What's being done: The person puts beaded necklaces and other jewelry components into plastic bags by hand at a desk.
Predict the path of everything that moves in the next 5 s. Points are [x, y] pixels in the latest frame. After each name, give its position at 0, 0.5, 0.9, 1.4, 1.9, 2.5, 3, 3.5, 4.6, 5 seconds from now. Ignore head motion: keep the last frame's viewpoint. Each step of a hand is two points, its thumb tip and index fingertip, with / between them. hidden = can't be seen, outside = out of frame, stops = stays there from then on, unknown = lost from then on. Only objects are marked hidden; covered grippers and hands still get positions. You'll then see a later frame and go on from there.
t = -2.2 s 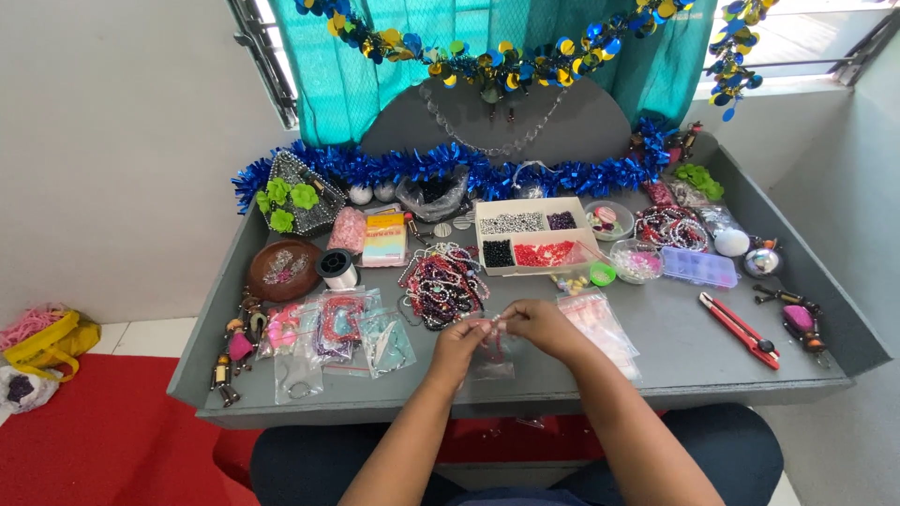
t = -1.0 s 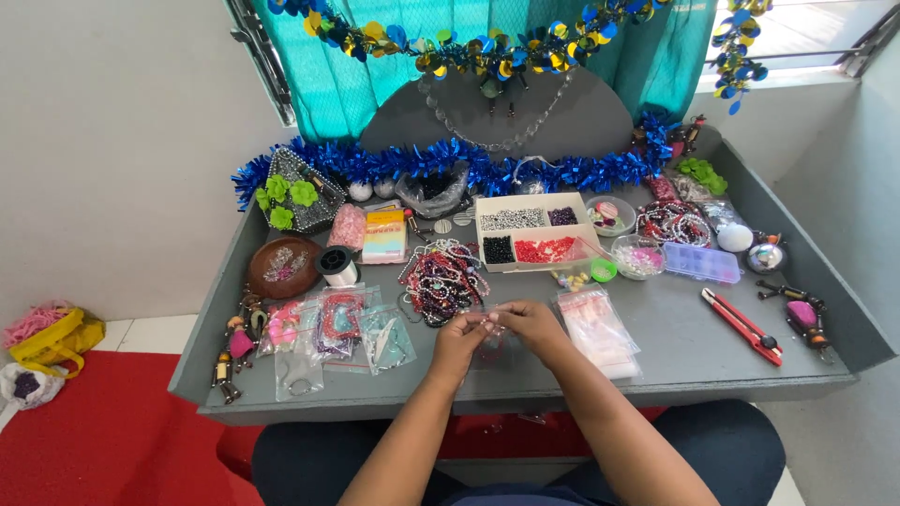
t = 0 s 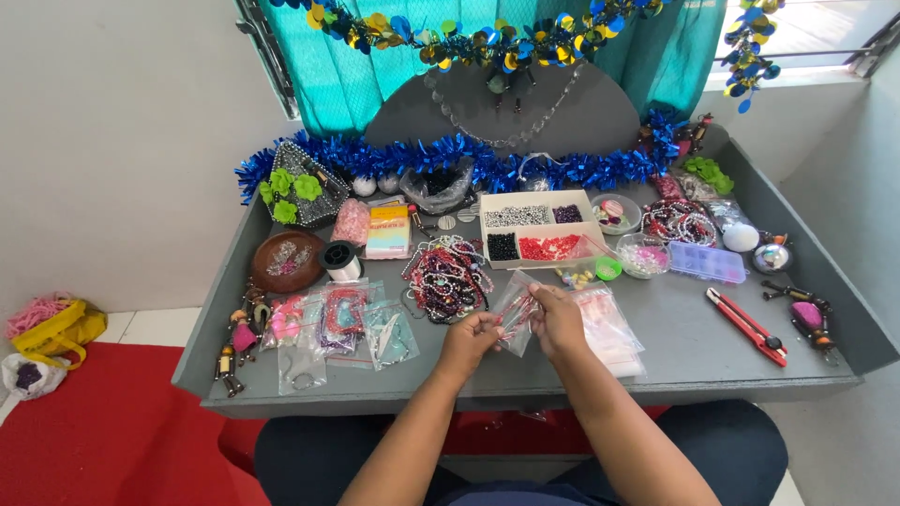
clear plastic bag with red beaded necklace: [516, 313] [518, 304] [520, 304] [522, 317] [524, 322] [518, 337] [524, 352] [521, 345] [516, 336] [516, 356]
left hand: [502, 332]/[502, 322] [500, 326]/[503, 318] [504, 328]/[506, 314] [507, 335]/[509, 323] [508, 338]/[511, 323] [490, 313]/[499, 315] [493, 327]/[496, 340] [488, 329]/[490, 340] [492, 327]/[496, 335] [503, 325]/[497, 322]
right hand: [531, 287]/[533, 289] [490, 329]/[488, 321] [493, 315]/[495, 319] [516, 303]/[519, 300] [526, 296]/[525, 295] [511, 310]/[512, 309] [501, 324]/[498, 326] [508, 319]/[505, 322] [520, 303]/[518, 304] [509, 317]/[506, 318]

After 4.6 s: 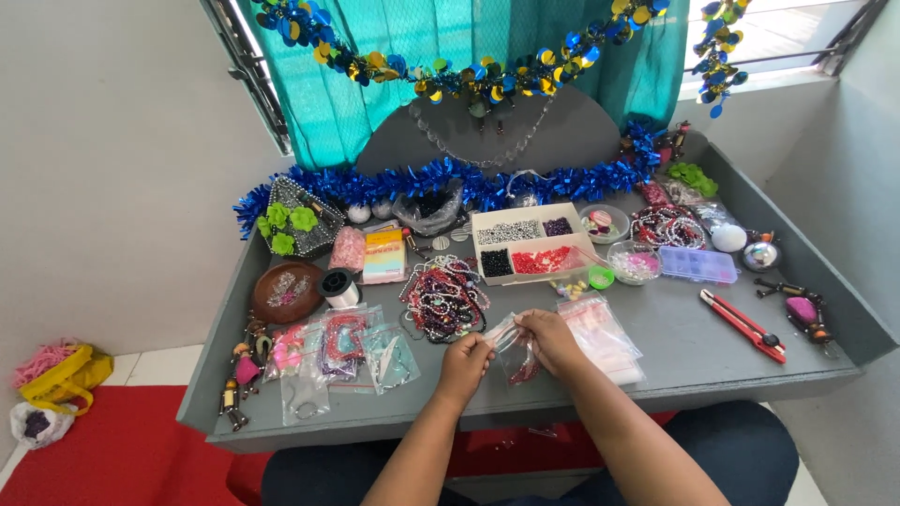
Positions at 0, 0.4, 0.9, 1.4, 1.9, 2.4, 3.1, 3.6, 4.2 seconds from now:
clear plastic bag with red beaded necklace: [515, 351] [515, 372] [511, 380] [513, 380] [511, 357] [513, 346] [335, 348] [333, 366] [333, 366]
left hand: [490, 344]/[494, 352] [500, 341]/[495, 338] [497, 346]/[498, 348] [497, 348]/[498, 350] [480, 339]/[482, 343] [498, 344]/[496, 342] [314, 352]/[312, 327] [450, 320]/[451, 310] [476, 346]/[489, 344]
right hand: [516, 318]/[514, 319] [506, 332]/[502, 334] [503, 339]/[499, 338] [508, 337]/[502, 340] [517, 319]/[517, 320] [526, 313]/[528, 314] [515, 318]/[511, 322] [583, 331]/[601, 319] [618, 318]/[621, 290]

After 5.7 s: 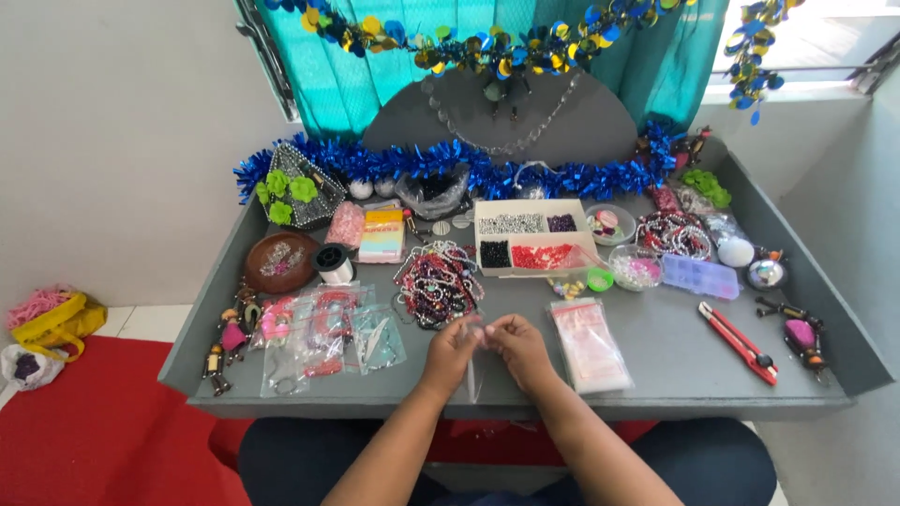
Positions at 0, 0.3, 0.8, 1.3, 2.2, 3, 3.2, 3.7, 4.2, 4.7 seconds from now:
left hand: [480, 331]/[481, 318] [475, 328]/[483, 329] [485, 332]/[487, 337] [487, 332]/[478, 348] [478, 331]/[487, 322] [485, 331]/[486, 337] [485, 332]/[486, 336] [481, 333]/[484, 332] [469, 325]/[484, 319] [490, 340]/[487, 324]

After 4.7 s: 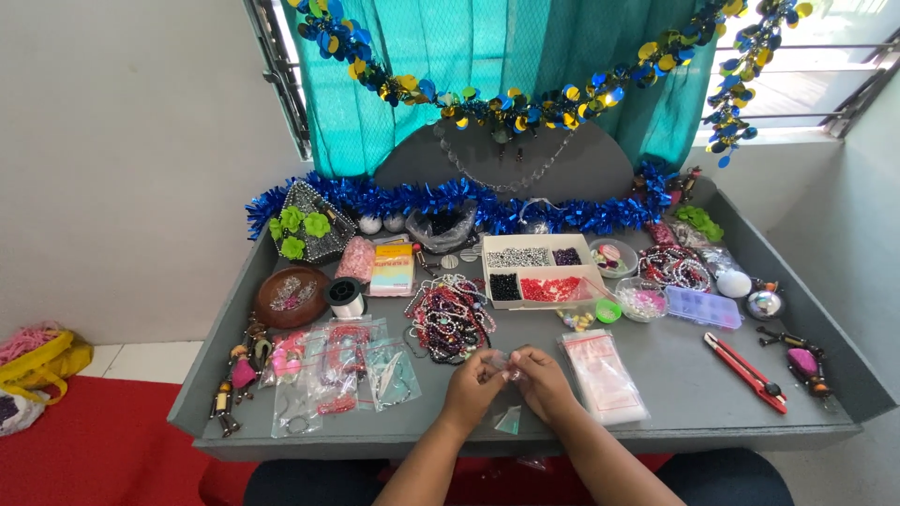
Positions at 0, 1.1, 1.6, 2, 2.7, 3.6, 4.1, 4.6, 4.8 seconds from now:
small clear plastic bag: [503, 389] [499, 388] [489, 376] [484, 373] [487, 379] [498, 381] [513, 390] stops
black beaded necklace with green bead: hidden hidden hidden hidden hidden [498, 343] [487, 318] [480, 284] [475, 274]
left hand: [506, 373]/[501, 357] [505, 370]/[503, 376] [488, 360]/[492, 370] [475, 353]/[484, 373] [476, 355]/[488, 376] [492, 367]/[496, 377] [508, 376]/[509, 377] stops
right hand: [514, 355]/[512, 362] [506, 369]/[506, 366] [500, 361]/[495, 352] [483, 359]/[480, 346] [480, 363]/[481, 350] [519, 343]/[517, 349] [505, 310]/[501, 314] [494, 252]/[488, 259] [480, 232]/[474, 240]

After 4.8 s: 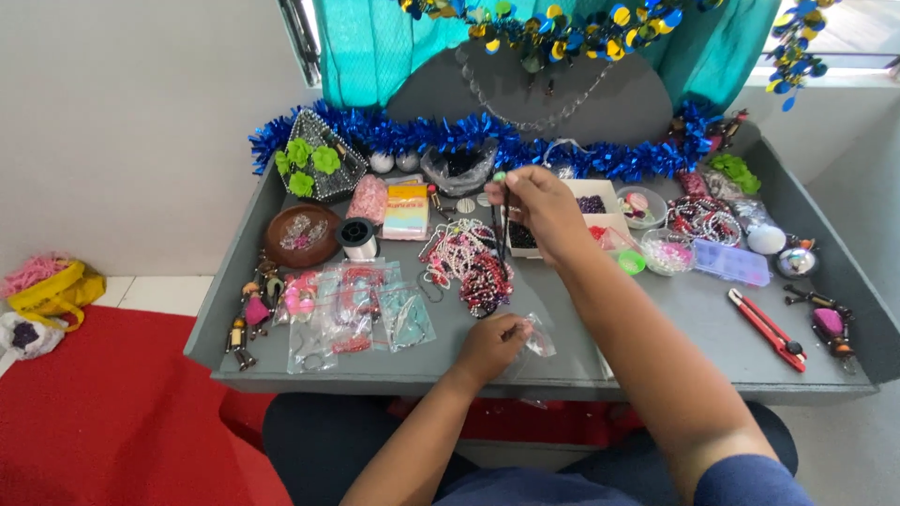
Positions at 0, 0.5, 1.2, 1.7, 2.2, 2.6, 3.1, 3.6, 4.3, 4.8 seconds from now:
small clear plastic bag: [534, 339] [519, 322] [535, 369] [529, 358] [515, 335] [509, 342] [473, 312] [507, 308] [502, 329] [509, 340]
black beaded necklace with green bead: [501, 222] [531, 176] [468, 284] [501, 279] [524, 251] [524, 286] [541, 276] [541, 294] [537, 320] [562, 303]
left hand: [529, 328]/[530, 327] [512, 320]/[509, 315] [537, 347]/[531, 351] [530, 335]/[532, 338] [515, 323]/[513, 322] [512, 322]/[512, 326] [468, 288]/[469, 294] [509, 283]/[516, 288] [506, 305]/[511, 311] [519, 318]/[527, 324]
right hand: [509, 175]/[502, 184] [529, 179]/[533, 152] [472, 284]/[466, 265] [480, 241]/[470, 210] [541, 222]/[518, 201] [538, 250]/[525, 226] [597, 255]/[598, 232] [553, 294]/[547, 261] [541, 315]/[536, 302] [572, 280]/[575, 276]

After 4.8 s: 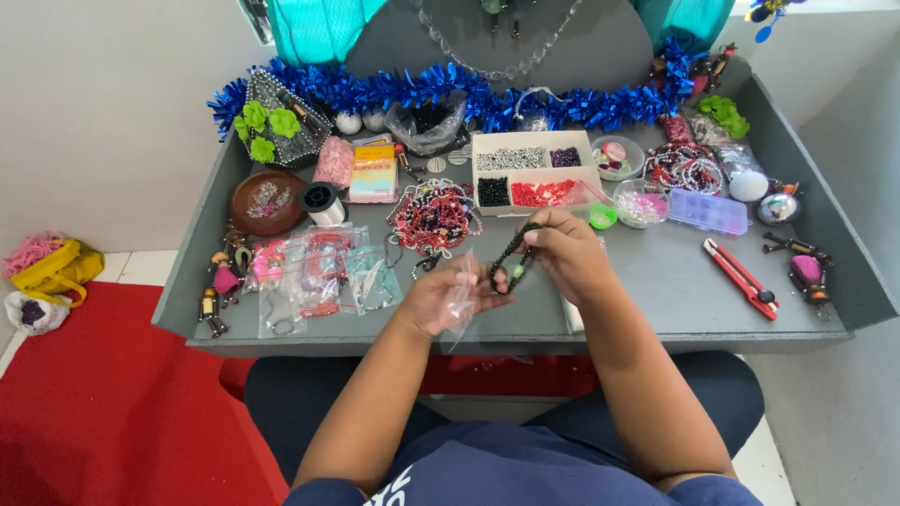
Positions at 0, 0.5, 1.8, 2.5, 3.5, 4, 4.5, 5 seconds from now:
small clear plastic bag: [458, 299] [469, 283] [470, 274] [489, 278] [493, 286] [498, 289] stops
black beaded necklace with green bead: [513, 260] [523, 245] [503, 239] [509, 258] [518, 232] [484, 257] [488, 256] [492, 268]
left hand: [468, 277]/[477, 283] [471, 260]/[475, 260] [484, 258]/[459, 253] [499, 280]/[485, 269] [497, 275]/[492, 264] [503, 287]/[495, 276] [502, 291]/[502, 277] [491, 273]/[495, 268]
right hand: [525, 236]/[528, 232] [525, 234]/[527, 230] [494, 235]/[486, 228] [499, 252]/[493, 251] [518, 242]/[499, 210] [494, 247]/[465, 221] [497, 242]/[470, 213] [502, 259]/[474, 234]

